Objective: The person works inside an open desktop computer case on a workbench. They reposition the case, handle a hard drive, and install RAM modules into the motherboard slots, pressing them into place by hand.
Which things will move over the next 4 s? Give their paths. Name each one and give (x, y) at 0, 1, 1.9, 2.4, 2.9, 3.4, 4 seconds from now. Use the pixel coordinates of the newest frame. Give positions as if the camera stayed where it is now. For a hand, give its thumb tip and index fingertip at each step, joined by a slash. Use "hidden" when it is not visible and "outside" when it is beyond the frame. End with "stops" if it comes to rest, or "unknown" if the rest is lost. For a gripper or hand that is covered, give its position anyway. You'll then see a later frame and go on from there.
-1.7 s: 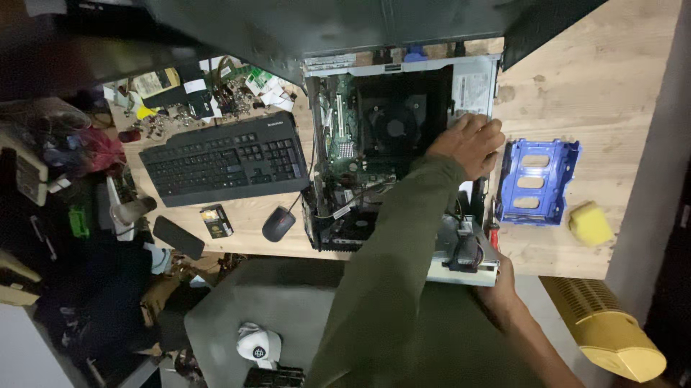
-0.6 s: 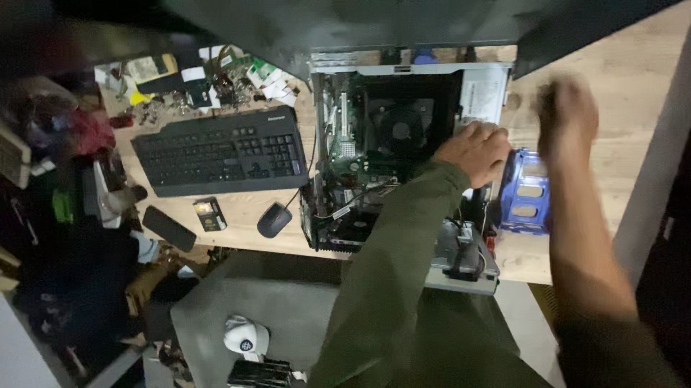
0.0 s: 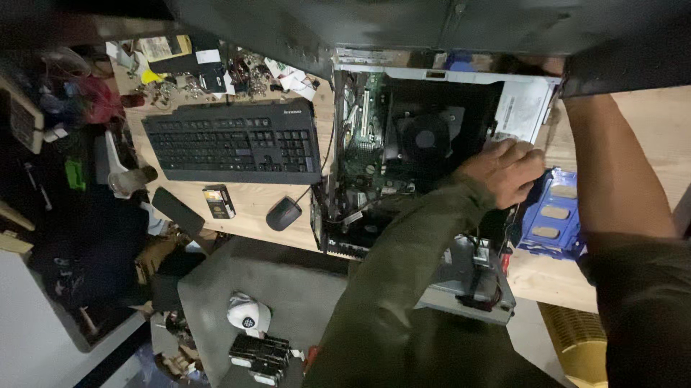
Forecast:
left hand: (528, 185)/(539, 162) (375, 175)/(376, 169) (379, 186)/(382, 177) (384, 224)/(389, 218) (474, 214)/(470, 194) (490, 162)/(500, 139) (501, 153)/(510, 129)
right hand: (529, 9)/(532, 15) (540, 19)/(543, 25) (537, 22)/(541, 28) (533, 29)/(538, 35) (533, 28)/(540, 33) (533, 25)/(539, 31) (528, 24)/(536, 30)

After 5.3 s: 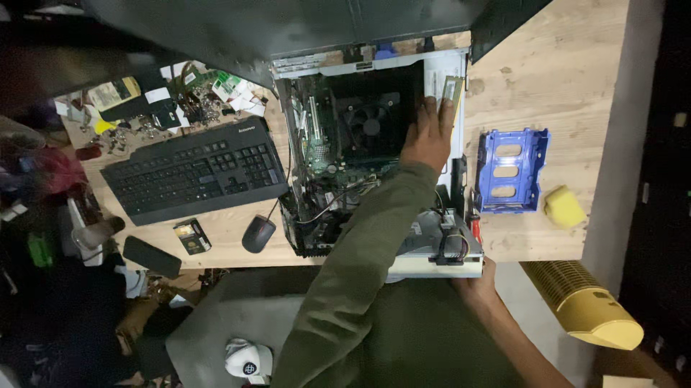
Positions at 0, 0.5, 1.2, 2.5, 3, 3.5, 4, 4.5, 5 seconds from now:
left hand: (438, 129)/(445, 100) (442, 124)/(451, 95) (442, 121)/(454, 90) (448, 134)/(458, 104) (447, 142)/(461, 112) (461, 165)/(452, 115) (343, 154)/(337, 147) (346, 149)/(340, 148) (347, 146)/(340, 147)
right hand: (451, 269)/(450, 257) (452, 262)/(451, 251) (453, 253)/(454, 240) outside/(419, 4) (429, 7)/(427, 11) (442, 2)/(440, 6) (437, 176)/(427, 170) (438, 177)/(425, 154) (432, 172)/(423, 159)

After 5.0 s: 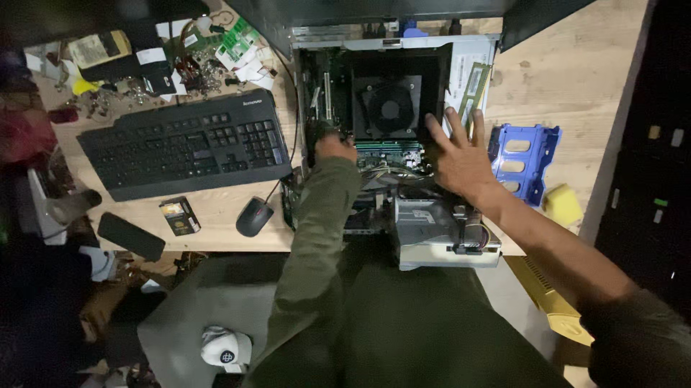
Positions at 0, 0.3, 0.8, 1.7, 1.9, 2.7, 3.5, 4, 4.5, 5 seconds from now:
left hand: (349, 132)/(342, 133) (355, 140)/(342, 138) (364, 145)/(345, 150) (401, 164)/(396, 169) (463, 184)/(488, 129) (458, 150)/(491, 103) (319, 169)/(296, 150) (353, 216)/(354, 205) (362, 214)/(359, 206) (363, 217)/(361, 208)
right hand: (437, 164)/(429, 150) (428, 154)/(426, 145) (410, 160)/(420, 149) (535, 78)/(515, 88) outside/(492, 6) outside/(472, 0) (463, 239)/(454, 232) (470, 223)/(461, 213) (467, 229)/(461, 222) (545, 128)/(534, 130)

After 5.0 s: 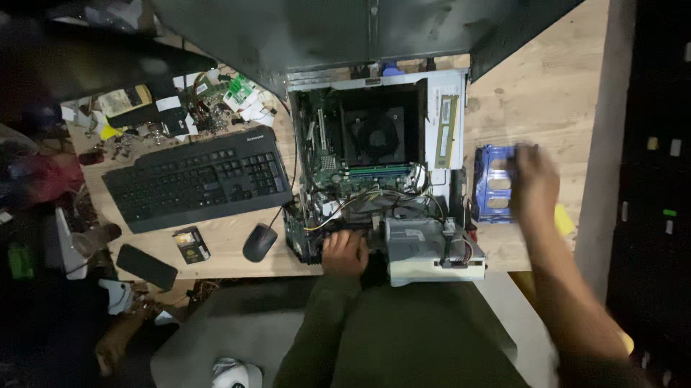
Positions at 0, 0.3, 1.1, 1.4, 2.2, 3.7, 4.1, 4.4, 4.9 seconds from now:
green RAM module with white label: (446, 131) (446, 131) (446, 131) (446, 131) (446, 131) (446, 131) (469, 124) (523, 140) (387, 162)
green RAM module with white label: (380, 170) (380, 170) (380, 170) (380, 170) (380, 170) (394, 171) (390, 153) (451, 137) (449, 136)
left hand: (363, 239)/(360, 231) (363, 243)/(360, 236) (364, 252)/(362, 246) (365, 248)/(363, 239) (354, 165)/(345, 161) (371, 188)/(373, 186) (366, 168)/(364, 168) (423, 147)/(412, 137) (385, 194)/(387, 177)
right hand: (525, 148)/(516, 150) (456, 29)/(451, 31) (446, 31)/(441, 30) (449, 32)/(443, 29) (444, 183)/(427, 169) (436, 170)/(426, 158) (463, 130)/(481, 115) (521, 145)/(524, 134) (565, 230)/(541, 244)

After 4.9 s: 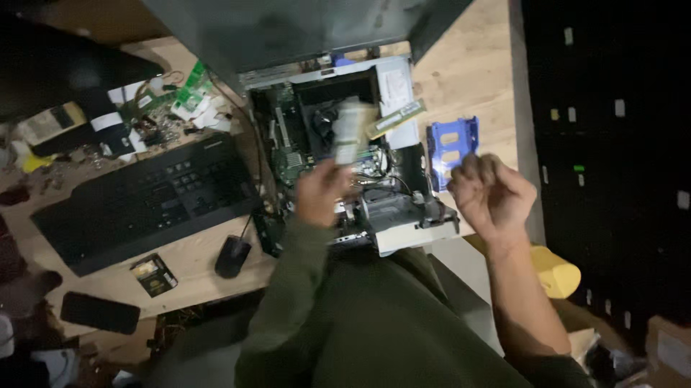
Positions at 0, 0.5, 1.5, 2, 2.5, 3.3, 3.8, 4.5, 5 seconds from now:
green RAM module with white label: (349, 135) (309, 202) (360, 187) (342, 160) (338, 154) stops
left hand: (349, 172)/(348, 159) (305, 220)/(309, 217) (346, 202)/(348, 187) (310, 173)/(311, 166) (311, 160)/(309, 158) (321, 173)/(324, 163) (322, 173)/(325, 162) (316, 166)/(315, 158) (317, 164)/(319, 156)
right hand: (503, 166)/(488, 184) (501, 232)/(489, 239) (382, 179)/(372, 166) (393, 164)/(378, 158) (385, 157)/(374, 151) (391, 168)/(377, 159) (387, 167)/(373, 159) (390, 159)/(374, 146) (387, 158)/(371, 149)

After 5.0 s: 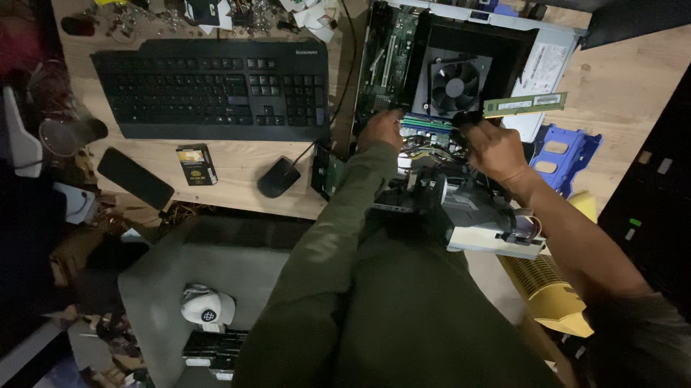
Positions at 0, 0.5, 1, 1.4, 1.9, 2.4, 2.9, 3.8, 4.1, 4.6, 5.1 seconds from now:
left hand: (396, 121)/(401, 112) (412, 115)/(395, 113) (409, 118)/(394, 124) (408, 119)/(393, 122) (407, 127)/(389, 132) (419, 143)/(403, 142) (488, 110)/(502, 70) (506, 124)/(490, 86) (491, 104)/(494, 77) (503, 130)/(487, 101) (502, 119)/(489, 86)
right hand: (475, 147)/(464, 130) (468, 150)/(464, 134) (466, 147)/(459, 133) (466, 146)/(459, 135) (457, 150)/(455, 139) (507, 149)/(500, 139) outside outside outside outside outside

